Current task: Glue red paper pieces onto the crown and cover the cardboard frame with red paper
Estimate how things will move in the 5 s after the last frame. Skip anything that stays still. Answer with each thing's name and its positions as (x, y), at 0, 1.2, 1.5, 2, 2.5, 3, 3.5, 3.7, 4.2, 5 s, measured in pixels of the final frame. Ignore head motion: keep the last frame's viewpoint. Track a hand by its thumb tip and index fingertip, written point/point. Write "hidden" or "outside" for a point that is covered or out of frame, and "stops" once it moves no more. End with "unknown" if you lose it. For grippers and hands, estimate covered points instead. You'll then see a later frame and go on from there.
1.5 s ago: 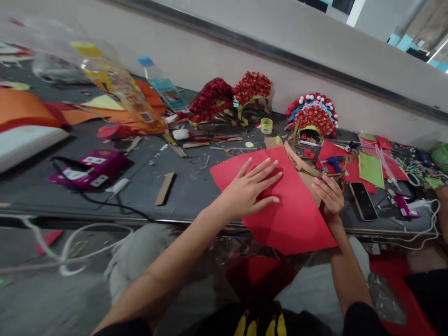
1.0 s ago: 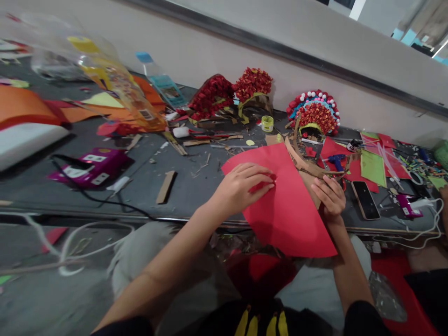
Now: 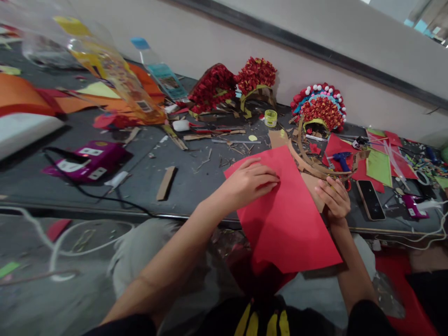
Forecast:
large red paper sheet: (283, 211) (287, 204) (289, 203) (275, 206) (278, 201) (274, 214) (273, 219) (272, 219) (272, 218) (278, 214)
brown cardboard crown frame: (318, 172) (314, 172) (313, 173) (311, 175) (311, 174) (311, 175) stops
left hand: (275, 184)/(277, 184) (273, 179)/(272, 182) (272, 179)/(271, 181) (263, 172)/(267, 175) (192, 141)/(223, 143) (259, 169)/(262, 170) (267, 182)/(271, 186) (268, 182)/(272, 186) (266, 180)/(272, 186) (270, 182)/(274, 184)
right hand: (326, 196)/(312, 191) (323, 199)/(311, 190) (324, 200)/(311, 191) (322, 199)/(311, 194) (321, 200)/(310, 196) (319, 200)/(306, 198) (313, 203)/(303, 202) (313, 204)/(303, 204) (313, 204)/(304, 204) (318, 205)/(307, 203)

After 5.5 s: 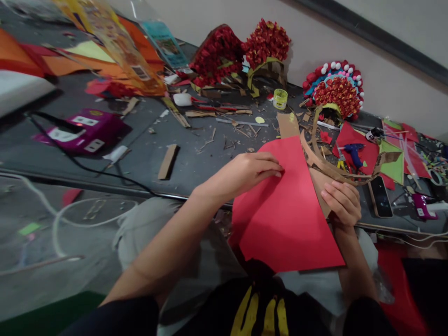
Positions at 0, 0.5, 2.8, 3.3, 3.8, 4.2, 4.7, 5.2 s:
large red paper sheet: (286, 209) (285, 202) (284, 207) (283, 209) (283, 210) (283, 213) (282, 224) (283, 228)

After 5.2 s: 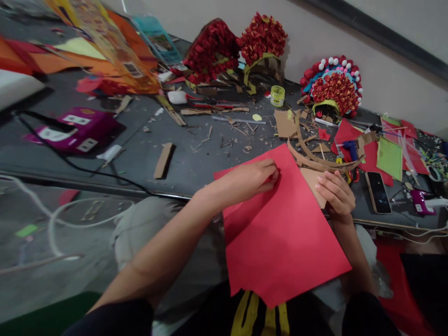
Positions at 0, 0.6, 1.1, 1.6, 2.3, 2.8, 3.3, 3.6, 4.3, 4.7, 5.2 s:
large red paper sheet: (281, 226) (282, 213) (284, 212) (283, 210) (283, 208) (282, 209) (281, 218) (279, 201) (268, 195) (269, 199) (282, 208)
right hand: (324, 192)/(313, 189) (327, 193)/(314, 189) (329, 192)/(315, 188) (324, 191)/(313, 188) (327, 192)/(314, 190) (323, 192)/(314, 190) (324, 194)/(312, 191) (329, 191)/(316, 186) (316, 187)/(303, 180) (315, 186)/(304, 183) (323, 189)/(312, 184)

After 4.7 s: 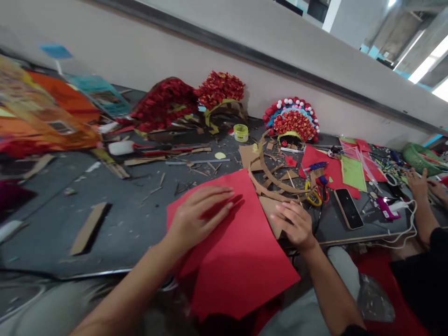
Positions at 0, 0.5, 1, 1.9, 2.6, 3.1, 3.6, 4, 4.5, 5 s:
large red paper sheet: (231, 246) (246, 255) (248, 249) (252, 251) (269, 244) (269, 230) (261, 242) (262, 259) (258, 257) (256, 245)
brown cardboard crown frame: (274, 192) (281, 193) (280, 191) (284, 194) (292, 188) (296, 186) (291, 188) (286, 191) (284, 192) (282, 190)
left hand: (228, 203)/(234, 197) (245, 223)/(262, 210) (242, 213)/(255, 199) (245, 237)/(250, 190) (248, 242)/(258, 200) (240, 214)/(248, 209) (241, 211)/(250, 203) (242, 211)/(247, 212) (240, 208)/(243, 211) (234, 209)/(239, 213)
right hand: (281, 219)/(269, 218) (289, 221)/(277, 218) (295, 216)/(283, 215) (296, 219)/(283, 219) (309, 214)/(298, 206) (310, 215)/(306, 207) (304, 210)/(296, 211) (299, 211)/(289, 212) (297, 210)/(287, 210) (296, 209)/(287, 208)

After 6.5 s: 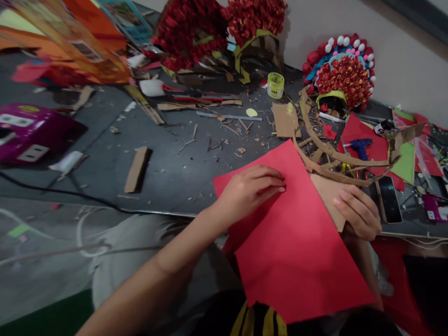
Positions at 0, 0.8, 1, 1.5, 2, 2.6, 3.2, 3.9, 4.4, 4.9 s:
large red paper sheet: (291, 235) (291, 227) (291, 227) (292, 221) (296, 232) (286, 238) (283, 230) (278, 218) (276, 215) (277, 209)
brown cardboard crown frame: (332, 175) (333, 175) (334, 175) (334, 175) (334, 176) (331, 170) (324, 161) (321, 161) (321, 158) (325, 160)
left hand: (283, 189)/(284, 189) (282, 190)/(285, 189) (281, 191)/(286, 191) (282, 193)/(285, 191) (283, 191)/(286, 192) (282, 186)/(288, 186) (282, 185)/(286, 185) (279, 181)/(283, 182) (277, 179)/(281, 179) (274, 175)/(279, 174)

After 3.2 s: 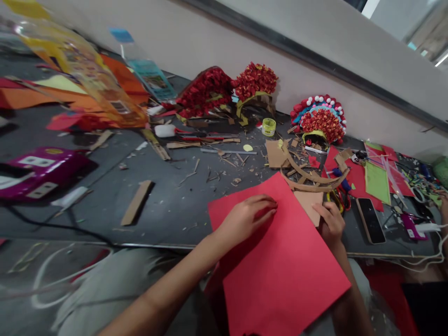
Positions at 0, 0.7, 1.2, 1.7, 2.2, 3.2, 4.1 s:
large red paper sheet: (274, 256) (269, 243) (267, 240) (269, 233) (273, 235) (277, 230) (272, 227)
left hand: (273, 210)/(277, 210) (270, 207)/(274, 208) (268, 205)/(272, 205) (266, 201)/(270, 200) (268, 202)/(271, 202) (270, 203)/(273, 202) (269, 207)/(270, 204)
right hand: (318, 213)/(310, 205) (301, 221)/(303, 215) (302, 219)/(306, 211) (306, 220)/(311, 216) (307, 222)/(316, 222) (309, 221)/(321, 223) (307, 221)/(316, 221)

